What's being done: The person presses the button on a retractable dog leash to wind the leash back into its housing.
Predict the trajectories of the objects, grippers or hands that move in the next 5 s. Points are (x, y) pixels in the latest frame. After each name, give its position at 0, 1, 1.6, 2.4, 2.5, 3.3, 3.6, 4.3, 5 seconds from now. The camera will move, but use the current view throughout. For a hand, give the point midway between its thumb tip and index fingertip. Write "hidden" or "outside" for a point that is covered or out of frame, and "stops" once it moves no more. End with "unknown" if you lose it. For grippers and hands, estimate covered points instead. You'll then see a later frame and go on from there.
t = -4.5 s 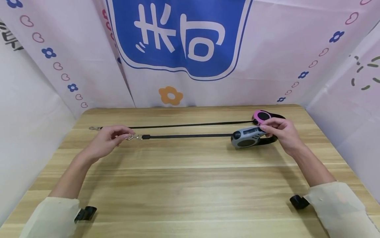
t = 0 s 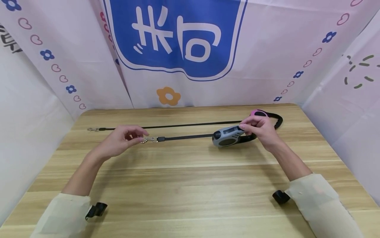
gray retractable dog leash: (229, 138) (226, 138) (223, 138) (221, 137) (221, 137) (217, 138) stops
left hand: (141, 138) (144, 139) (147, 139) (149, 139) (149, 139) (151, 139) (152, 139) (153, 139) (155, 139)
right hand: (236, 126) (232, 126) (228, 126) (226, 126) (225, 126) (222, 126) (221, 126) stops

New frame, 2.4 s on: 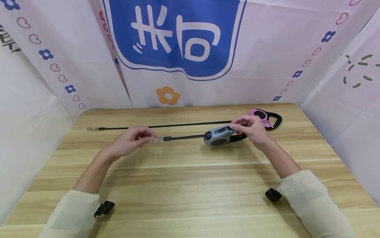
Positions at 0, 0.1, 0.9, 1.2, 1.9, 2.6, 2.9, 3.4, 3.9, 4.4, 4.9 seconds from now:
gray retractable dog leash: (220, 137) (220, 137) (217, 137) (216, 137) (216, 137) (214, 138) (214, 138) (211, 137) (211, 138) (209, 138) (208, 139)
left hand: (148, 139) (149, 138) (151, 139) (151, 139) (153, 139) (154, 138) (155, 139) (158, 138) (160, 138) (163, 139) (166, 140)
right hand: (225, 126) (225, 126) (221, 126) (221, 126) (220, 126) (218, 126) (218, 127) (215, 126) stops

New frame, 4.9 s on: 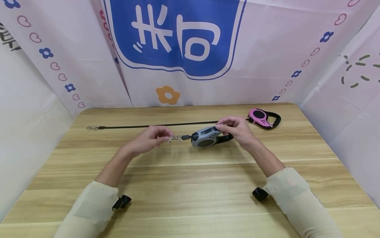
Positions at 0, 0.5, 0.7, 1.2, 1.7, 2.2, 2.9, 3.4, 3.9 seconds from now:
gray retractable dog leash: (207, 138) (206, 137) (206, 137) (206, 137) (206, 136) (205, 137) (204, 141) (203, 143) (204, 147)
left hand: (166, 139) (168, 139) (168, 139) (169, 139) (170, 138) (173, 140) (162, 139) (155, 138) (152, 140)
right hand: (212, 126) (211, 125) (210, 125) (211, 125) (211, 125) (210, 125) (207, 131) (207, 135) (209, 144)

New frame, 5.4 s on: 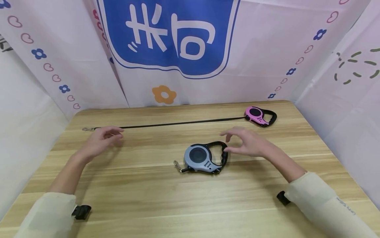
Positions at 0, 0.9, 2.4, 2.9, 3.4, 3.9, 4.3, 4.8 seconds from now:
pink retractable dog leash: (258, 116) (258, 116) (257, 116) (258, 117) (259, 115) (261, 113) (262, 108) (265, 113)
left hand: (117, 133) (94, 129) (86, 134) (84, 138) (79, 133) (71, 129) stops
right hand: (217, 142) (249, 125) (255, 122) (256, 121) (259, 117) (263, 115) (267, 110) (272, 105)

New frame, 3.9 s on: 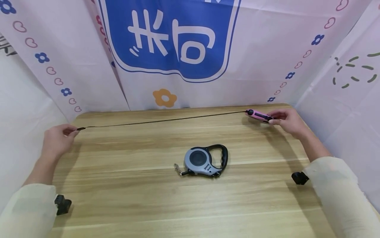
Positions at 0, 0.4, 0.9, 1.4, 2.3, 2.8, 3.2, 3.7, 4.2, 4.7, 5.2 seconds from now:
pink retractable dog leash: (260, 116) (261, 111) (265, 116) (268, 119) (267, 121) (270, 122) (270, 124) (270, 125) stops
right hand: (263, 118) (267, 113) (272, 109) (273, 108) (271, 108) (273, 109) (273, 111) stops

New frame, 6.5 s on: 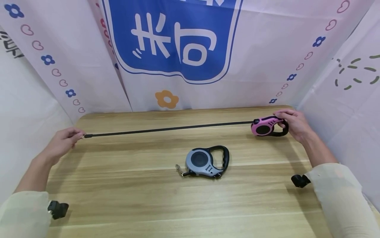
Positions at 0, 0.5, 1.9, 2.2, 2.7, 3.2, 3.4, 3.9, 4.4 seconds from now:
left hand: (79, 134) (81, 132) (85, 133) (87, 132) (94, 134) (99, 134) (100, 134) (102, 134) (104, 134)

